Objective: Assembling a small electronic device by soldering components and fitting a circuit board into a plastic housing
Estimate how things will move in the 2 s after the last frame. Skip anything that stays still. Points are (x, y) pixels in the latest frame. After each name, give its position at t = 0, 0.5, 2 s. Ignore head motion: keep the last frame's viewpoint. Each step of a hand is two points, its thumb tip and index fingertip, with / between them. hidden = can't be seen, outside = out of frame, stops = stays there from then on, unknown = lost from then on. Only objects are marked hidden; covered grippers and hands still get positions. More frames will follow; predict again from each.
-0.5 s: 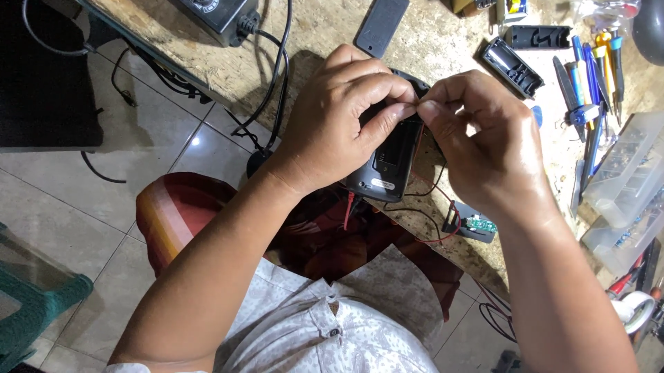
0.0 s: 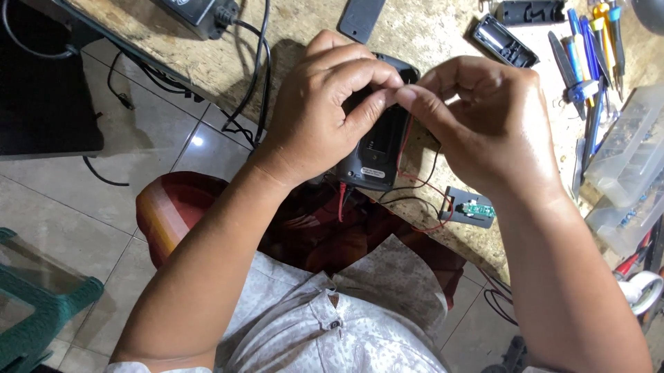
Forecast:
thin red wire: (406, 130) (411, 126) (408, 112)
right hand: (398, 94)/(408, 106) (421, 89)/(412, 108) (403, 128)/(410, 128)

